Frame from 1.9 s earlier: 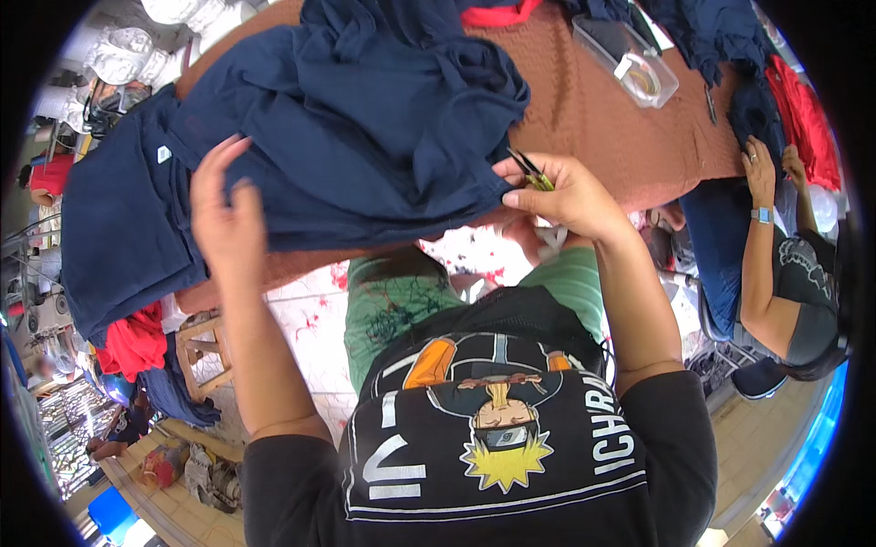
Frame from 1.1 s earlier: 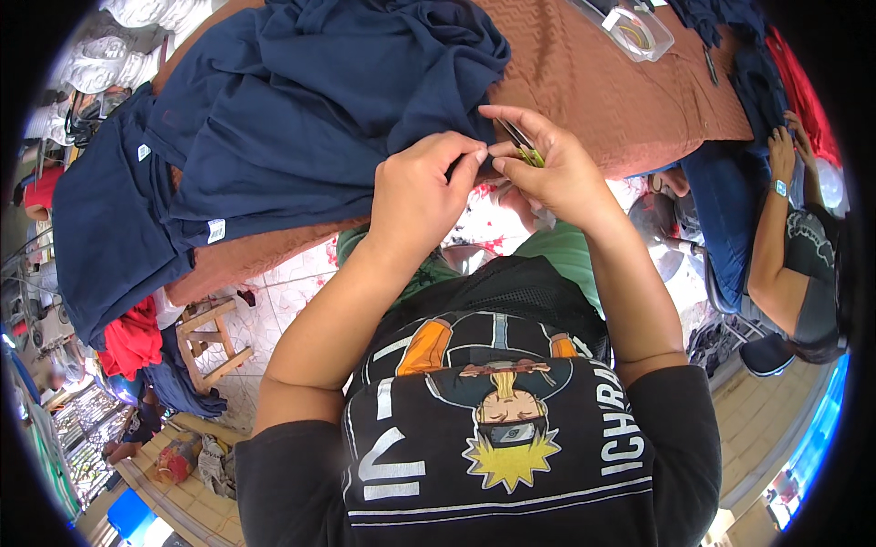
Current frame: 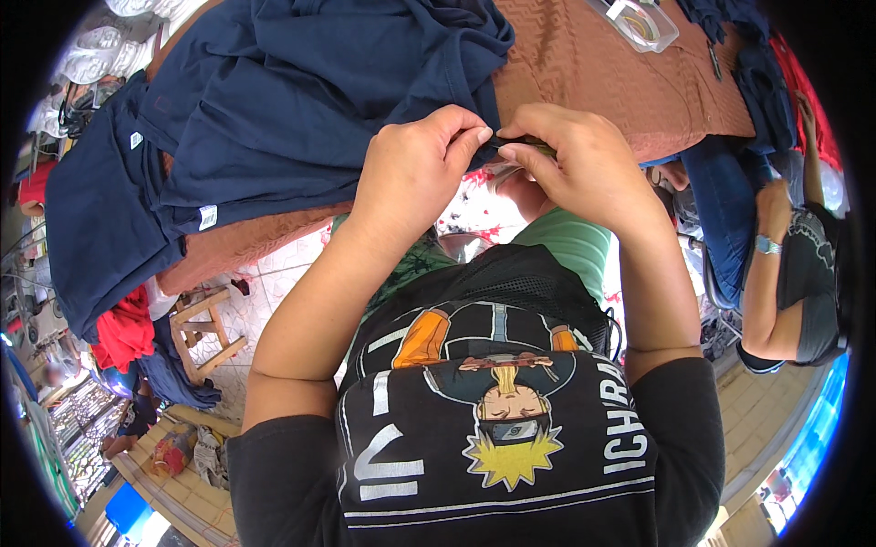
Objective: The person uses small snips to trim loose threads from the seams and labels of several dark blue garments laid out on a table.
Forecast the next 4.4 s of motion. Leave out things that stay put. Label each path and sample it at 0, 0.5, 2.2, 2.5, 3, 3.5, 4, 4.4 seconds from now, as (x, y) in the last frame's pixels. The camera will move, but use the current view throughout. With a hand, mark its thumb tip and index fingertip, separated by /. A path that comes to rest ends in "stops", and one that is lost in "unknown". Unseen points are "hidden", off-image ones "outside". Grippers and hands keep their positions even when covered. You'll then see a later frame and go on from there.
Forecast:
navy blue T-shirt with logo patch: (326, 101) (327, 100) (322, 88) (319, 91) (319, 94) (320, 92) (317, 93) (295, 117)
yellow-green thread snips: (531, 142) (540, 155) (527, 149) (516, 156) (518, 156) (520, 134) (502, 139) (570, 108)
left hand: (477, 135)/(471, 130) (431, 150)/(443, 171) (466, 141)/(466, 140) (479, 148)/(476, 140) (485, 214)/(464, 149) (455, 132)/(450, 128) (459, 128)/(454, 124) (296, 258)/(325, 242)
right hand: (509, 152)/(517, 137) (516, 164)/(506, 130) (505, 163)/(510, 138) (507, 163)/(517, 143) (498, 173)/(478, 130) (486, 142)/(481, 131) (496, 147)/(511, 133) (542, 114)/(554, 86)

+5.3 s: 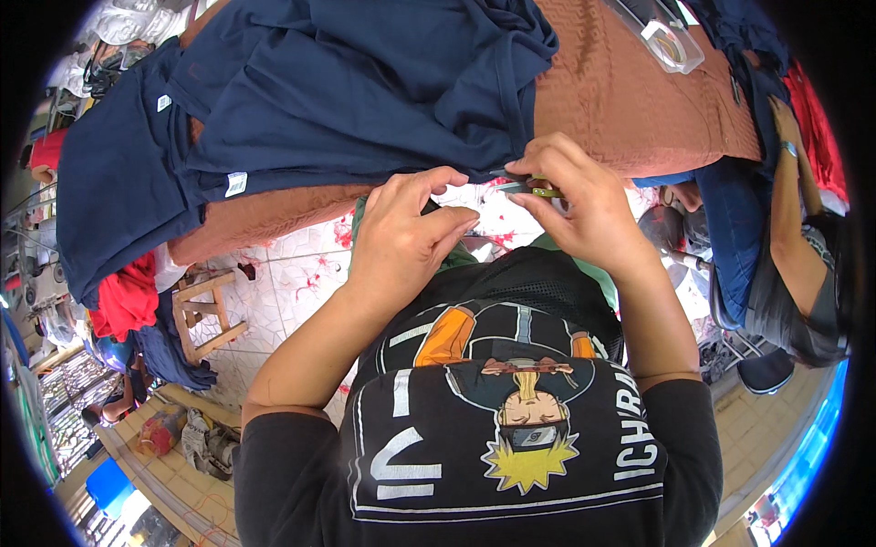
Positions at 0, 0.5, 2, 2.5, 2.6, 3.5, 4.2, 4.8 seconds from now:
navy blue T-shirt with logo patch: (367, 85) (367, 85) (367, 85) (332, 79) (330, 78) (309, 75) (395, 4) outside
yellow-green thread snips: (534, 186) (530, 178) (516, 155) (394, 287) (388, 299) (655, 183) (628, 76) (606, 99)
left hand: (465, 228)/(468, 213) (461, 269)/(442, 264) (462, 191)/(460, 184) (465, 72)/(470, 49) (468, 69)/(471, 50) (457, 42)/(479, 24) (490, 124)/(519, 115) (529, 9)/outside
right hand: (520, 199)/(523, 174) (516, 187)/(519, 167) (511, 163)/(521, 138) (384, 319)/(324, 321) (378, 331)/(322, 339) (631, 214)/(623, 163) (611, 35)/(605, 61) (561, 84)/(577, 109)

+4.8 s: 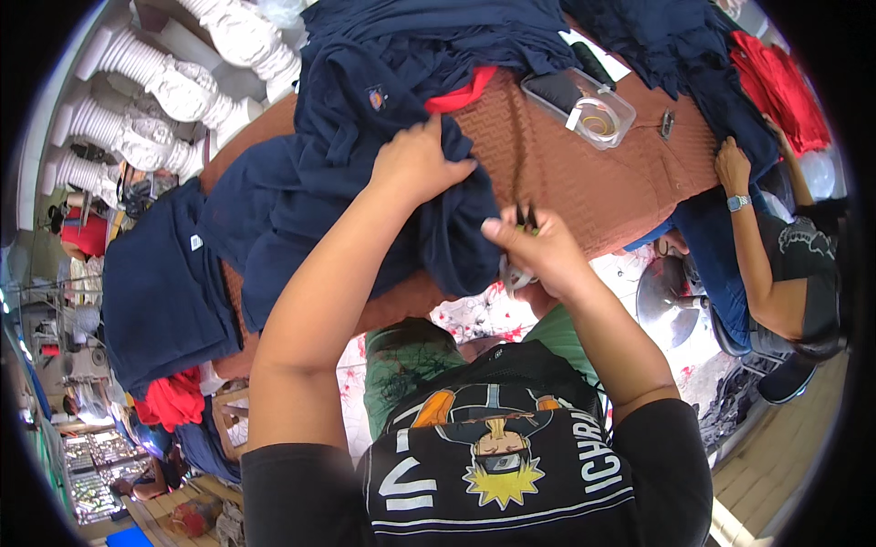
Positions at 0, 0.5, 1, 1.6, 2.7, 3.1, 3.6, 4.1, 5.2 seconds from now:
navy blue T-shirt with logo patch: (342, 171) (370, 196) (369, 202) (398, 230) (397, 228) (402, 224) (398, 225) (391, 219) (368, 230)
yellow-green thread snips: (526, 223) (598, 129) (665, 182) (664, 192) (540, 240) (537, 244) (528, 247) stops
left hand: (463, 147)/(436, 117) (468, 252)/(470, 220) (436, 193)/(406, 151) (386, 333)/(378, 303) (497, 247)/(499, 231) (494, 241)/(491, 230) (491, 235)/(489, 228) (495, 236)/(491, 229) (335, 247)/(327, 219)
right hand: (485, 225)/(503, 240) (572, 130)/(582, 131) (628, 154)/(620, 148) (630, 185)/(628, 177) (517, 249)/(521, 234) (515, 249)/(519, 236) (514, 254)/(521, 237) (516, 251)/(523, 238) (517, 250)/(516, 230)

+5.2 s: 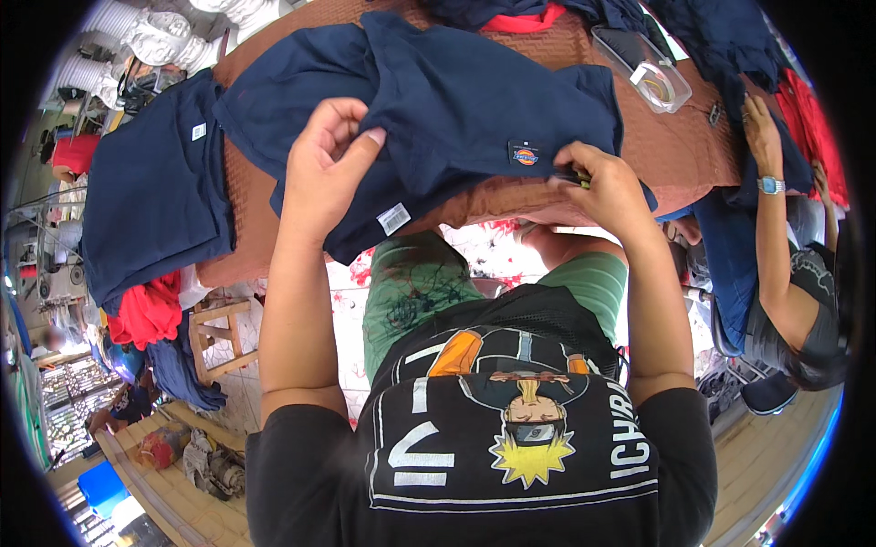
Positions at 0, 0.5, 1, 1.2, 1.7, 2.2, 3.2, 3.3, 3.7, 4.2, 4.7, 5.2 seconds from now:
navy blue T-shirt with logo patch: (418, 120) (434, 129) (444, 133) (444, 134) (441, 134) (443, 130) (441, 134) (441, 135) (447, 131) (444, 134) (455, 133) (439, 137)
yellow-green thread snips: (575, 175) (655, 146) (549, 192) (564, 186) (561, 189) (560, 193) (559, 202) (556, 202) (581, 185) (557, 189) (568, 190) (552, 198)
left hand: (378, 130)/(373, 99) (462, 205)/(475, 166) (503, 212)/(511, 168) (503, 215)/(509, 168) (510, 207)/(516, 185) (516, 199)/(517, 187) (521, 196)/(520, 189) (520, 197)/(517, 192) (496, 216)/(495, 192) (507, 195)/(507, 190) (472, 212)/(459, 219) (509, 219)/(499, 203)
right hand: (563, 182)/(566, 161) (642, 132)/(642, 119) (520, 193)/(522, 195) (535, 189)/(532, 192) (535, 189)/(533, 191) (535, 193)/(537, 192) (546, 211)/(551, 198) (544, 213)/(549, 198) (563, 195)/(566, 171) (539, 194)/(532, 183) (553, 198)/(548, 179) (546, 205)/(541, 192)

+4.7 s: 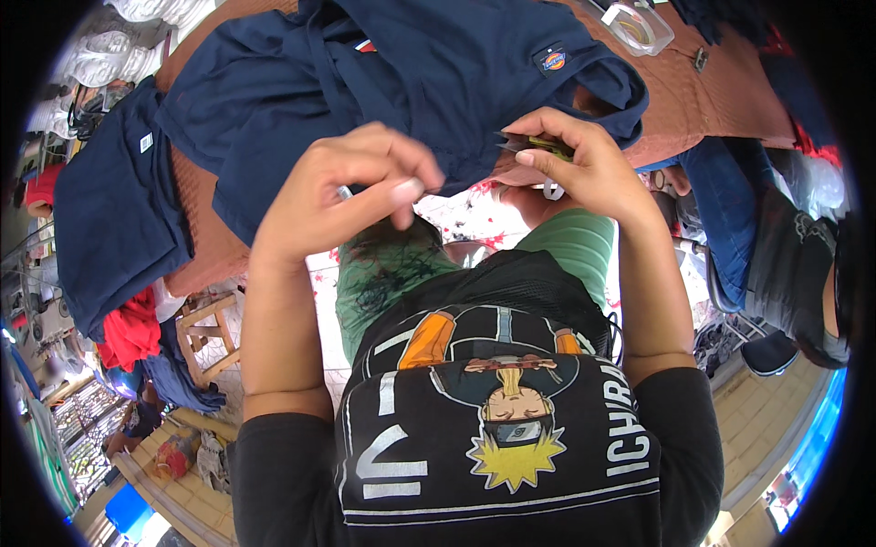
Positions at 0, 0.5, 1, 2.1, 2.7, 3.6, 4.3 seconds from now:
yellow-green thread snips: (537, 144) (519, 155) (516, 154) (514, 157) (524, 147) (527, 145) (761, 90)
left hand: (412, 185)/(403, 194) (472, 183)/(457, 167) (457, 154)/(455, 147) (463, 168)/(459, 156) (459, 140)/(450, 138) (447, 196)/(424, 194) (389, 300)/(383, 287)
right hand: (519, 155)/(512, 133) (513, 163)/(506, 149) (509, 164)/(502, 147) (490, 167)/(491, 148) (504, 158)/(505, 136) (509, 163)/(515, 135) (731, 85)/(730, 65)

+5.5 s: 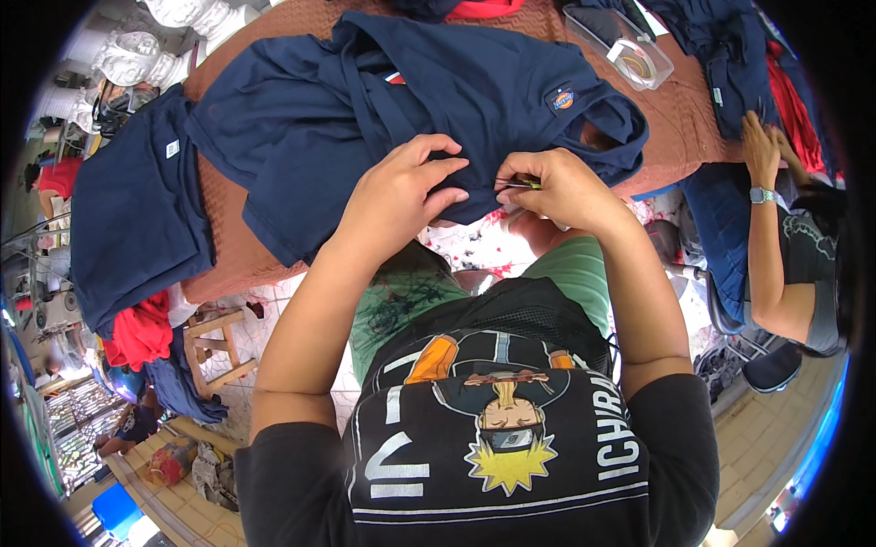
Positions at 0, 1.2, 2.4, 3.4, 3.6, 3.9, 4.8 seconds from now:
navy blue T-shirt with logo patch: (404, 118) (402, 133) (399, 123) (394, 130) (380, 130) (349, 130) (382, 118)
yellow-green thread snips: (521, 183) (505, 180) (499, 183) (535, 157) (527, 166) (584, 74) (639, 83)
left hand: (458, 193)/(462, 167) (462, 172)/(457, 169) (458, 173)/(453, 171) (442, 231)/(442, 198) (456, 209)/(463, 181) (395, 88)/(408, 66) (538, 138)/(532, 121)
right hand: (510, 197)/(508, 187) (491, 190)/(486, 181) (484, 193)/(483, 178) (512, 167)/(511, 145) (494, 199)/(492, 151) (530, 77)/(532, 89) (606, 92)/(604, 81)

